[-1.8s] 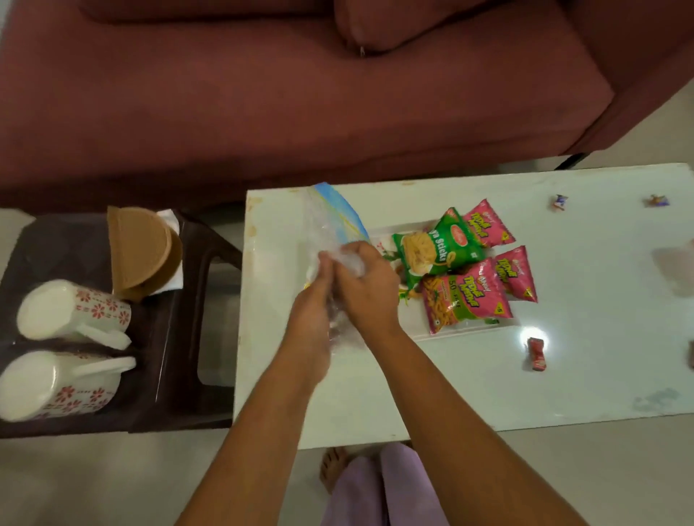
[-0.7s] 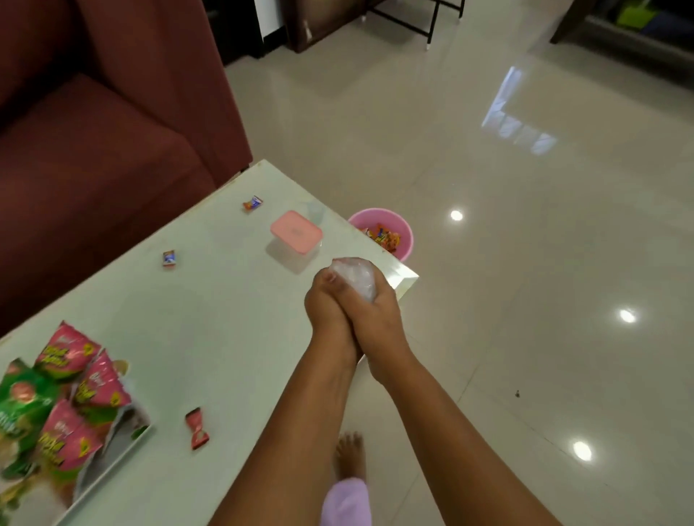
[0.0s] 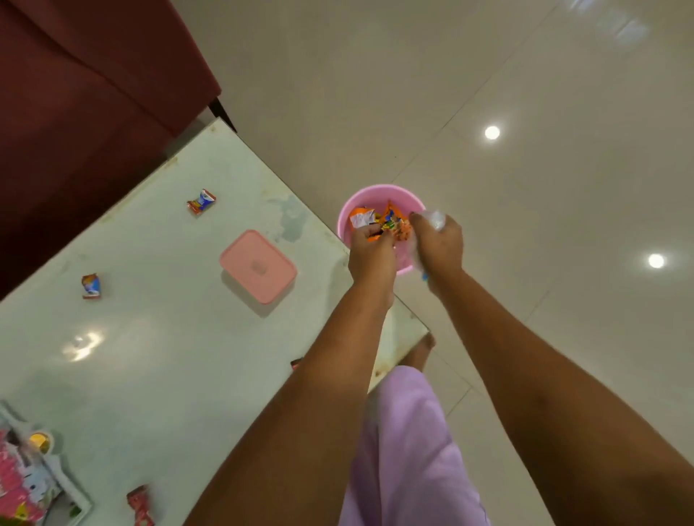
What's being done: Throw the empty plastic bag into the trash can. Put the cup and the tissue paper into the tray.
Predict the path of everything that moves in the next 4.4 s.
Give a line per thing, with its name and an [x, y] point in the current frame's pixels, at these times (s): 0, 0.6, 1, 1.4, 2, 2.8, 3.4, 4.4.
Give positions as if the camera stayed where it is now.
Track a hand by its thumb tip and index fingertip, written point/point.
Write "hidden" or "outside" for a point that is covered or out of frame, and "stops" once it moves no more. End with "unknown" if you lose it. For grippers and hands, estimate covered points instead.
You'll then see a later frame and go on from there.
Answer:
clear zip plastic bag with blue seal: [429, 230] [390, 232] [389, 251] [389, 251] hidden hidden hidden hidden
left hand: [386, 233]/[382, 230] [383, 219]/[372, 211] [375, 209]/[363, 202] [285, 215]/[265, 191] outside outside outside outside
right hand: [406, 219]/[413, 221] [393, 254]/[381, 223] [396, 233]/[378, 209] [307, 212]/[292, 183] outside outside outside outside

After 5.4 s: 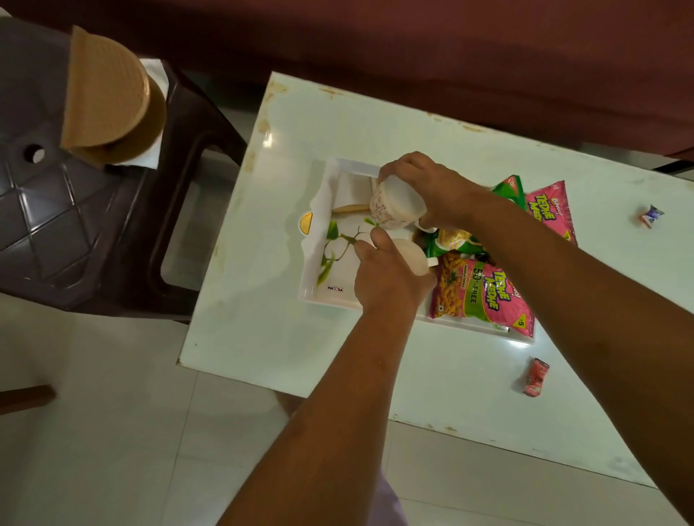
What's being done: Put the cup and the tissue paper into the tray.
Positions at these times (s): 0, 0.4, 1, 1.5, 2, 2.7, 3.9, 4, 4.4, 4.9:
white mug with red flowers: [397, 203] [405, 201] [410, 205] [409, 203] [419, 201] stops
white mug with red flowers: [409, 260] [414, 264] [424, 276] [423, 285] [415, 280] stops
brown semicircular napkin holder: [111, 98] [111, 98] [111, 98] [111, 98] [111, 98] [94, 78] [352, 209] [347, 206] [306, 210] [306, 210]
left hand: [434, 275]/[378, 235] [442, 273]/[383, 242] [449, 271]/[390, 254] [426, 245]/[375, 246] [65, 121]/[52, 111] [77, 110]/[87, 94] [343, 234]/[344, 213] [335, 226]/[336, 204] [205, 128]/[184, 91] [123, 142]/[82, 118]
right hand: [418, 231]/[383, 177] [425, 229]/[394, 171] [419, 241]/[406, 174] [401, 232]/[402, 159] [215, 117]/[233, 80] [120, 74]/[134, 66] [352, 250]/[363, 224] [346, 248]/[361, 213] [256, 172]/[259, 126] [144, 142]/[157, 107]

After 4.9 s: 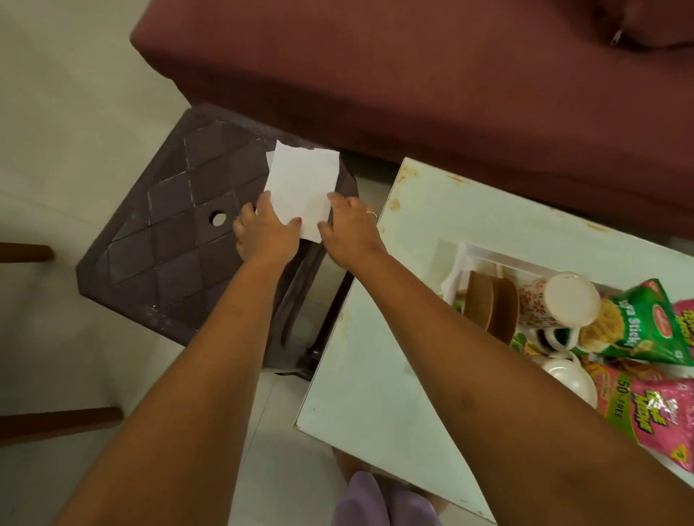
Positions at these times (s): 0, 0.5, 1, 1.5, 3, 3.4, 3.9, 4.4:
white tissue paper: [301, 189] [306, 195] [425, 238] [506, 292] [490, 295] [495, 282] [494, 294] [508, 308]
left hand: [296, 218]/[264, 194] [295, 212]/[279, 203] [422, 265]/[427, 253] [510, 335]/[510, 311] [498, 333]/[493, 278] [494, 316]/[500, 284] [497, 319]/[493, 278] [506, 319]/[491, 281]
right hand: [317, 221]/[330, 191] [318, 225]/[340, 182] [445, 276]/[456, 224] [527, 344]/[531, 294] [499, 346]/[502, 299] [491, 338]/[501, 290] [495, 340]/[495, 314] [537, 329]/[531, 304]

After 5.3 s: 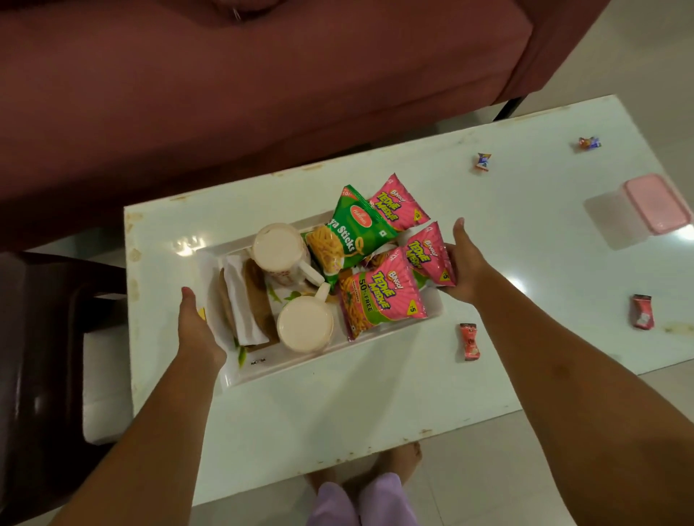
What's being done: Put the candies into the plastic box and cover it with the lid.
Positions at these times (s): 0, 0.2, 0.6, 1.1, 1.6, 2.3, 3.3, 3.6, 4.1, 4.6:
white mug with red flowers: [280, 253] [298, 245] [402, 204] [418, 212] stops
white mug with red flowers: [305, 323] [324, 317] [430, 273] [447, 279] stops
brown semicircular napkin holder: [249, 303] [270, 293] [367, 253] [385, 259] stops
white tissue paper: [242, 299] [261, 291] [362, 248] [380, 255] [374, 251] stops
white tray with leaf print: [320, 295] [336, 289] [433, 251] [447, 258] stops
pink plastic lid: [657, 203] [657, 203] [657, 203] [657, 203] [657, 203] [657, 203] [660, 192] [668, 198] outside [659, 223]
small clear plastic box: [642, 210] [642, 210] [642, 210] [642, 210] [642, 210] [642, 210] [640, 202] [634, 205] [648, 205] [631, 234]
left hand: [190, 285]/[217, 293] [208, 276]/[234, 277] [313, 228]/[330, 235] [339, 238]/[339, 253] [412, 217]/[383, 205] [656, 278]/[648, 252] [640, 187]/[616, 200] [651, 173]/[626, 193] [616, 186]/[624, 200] [609, 219]/[600, 238]
right hand: [454, 221]/[406, 248] [475, 211]/[428, 240] [575, 179]/[526, 212] [587, 187]/[537, 215] [632, 201]/[597, 231] [671, 236]/[678, 212] [650, 196]/[646, 178] [662, 197]/[652, 178] outside/[685, 191] [641, 241]/[671, 215]

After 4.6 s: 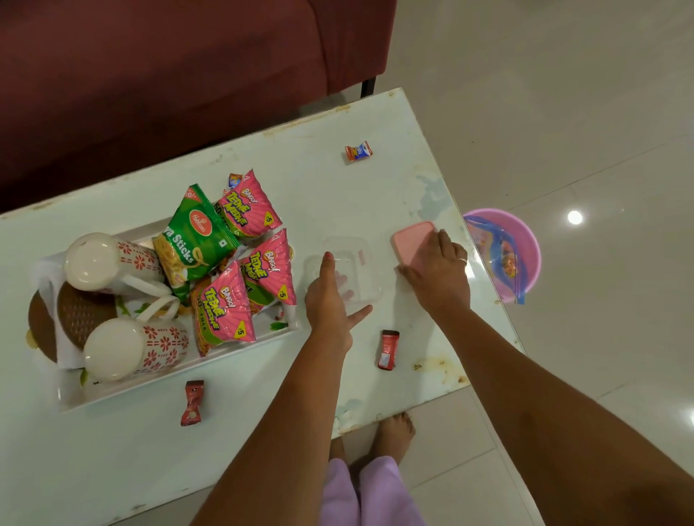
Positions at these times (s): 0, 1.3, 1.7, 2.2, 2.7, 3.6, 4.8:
red wrapped candy: [192, 402] [210, 379] [340, 287] [354, 257] [352, 274] stops
red wrapped candy: [387, 349] [326, 352] [372, 278] [363, 268] [365, 277] stops
blue and orange wrapped candy: [234, 180] [234, 180] [234, 180] [234, 180] [241, 183] [259, 189] [355, 304]
blue and orange wrapped candy: [358, 152] [358, 152] [358, 152] [358, 152] [350, 156] [367, 247] [341, 280]
left hand: [328, 255]/[343, 271] [206, 391]/[199, 388] [331, 298]/[318, 289] [343, 253]/[331, 249] [222, 162]/[236, 156] [263, 188]/[271, 181] [352, 313]/[333, 279]
right hand: [403, 266]/[438, 232] [326, 343]/[321, 340] [369, 271]/[367, 267] [360, 255]/[367, 251] [358, 169]/[344, 139] [355, 251]/[372, 236] [414, 278]/[430, 259]

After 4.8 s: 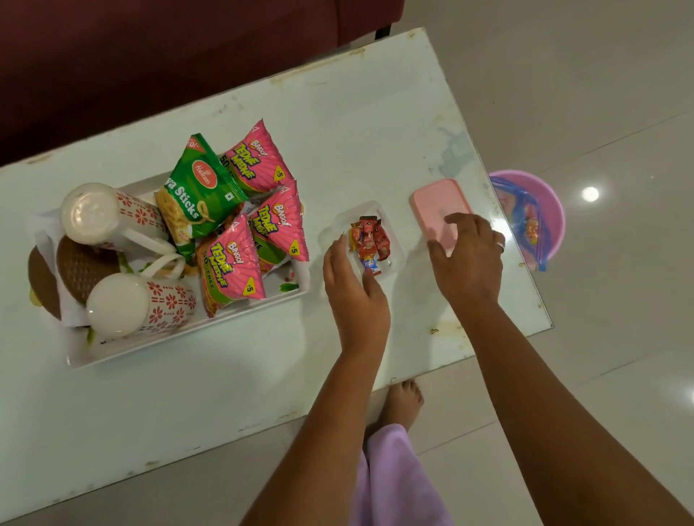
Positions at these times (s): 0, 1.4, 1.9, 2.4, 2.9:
pink plastic lid: [441, 212] [368, 241] [367, 242] [350, 223] [346, 221]
small clear plastic box: [367, 243] [362, 250] [363, 250] [348, 232] [344, 230]
left hand: [367, 273]/[347, 237] [349, 255]/[339, 235] [350, 258]/[340, 250] [333, 246]/[331, 245] [331, 241]/[329, 244]
right hand: [434, 238]/[452, 217] [390, 243]/[399, 226] [388, 243]/[397, 239] [361, 179]/[358, 180] [365, 181]/[352, 181]

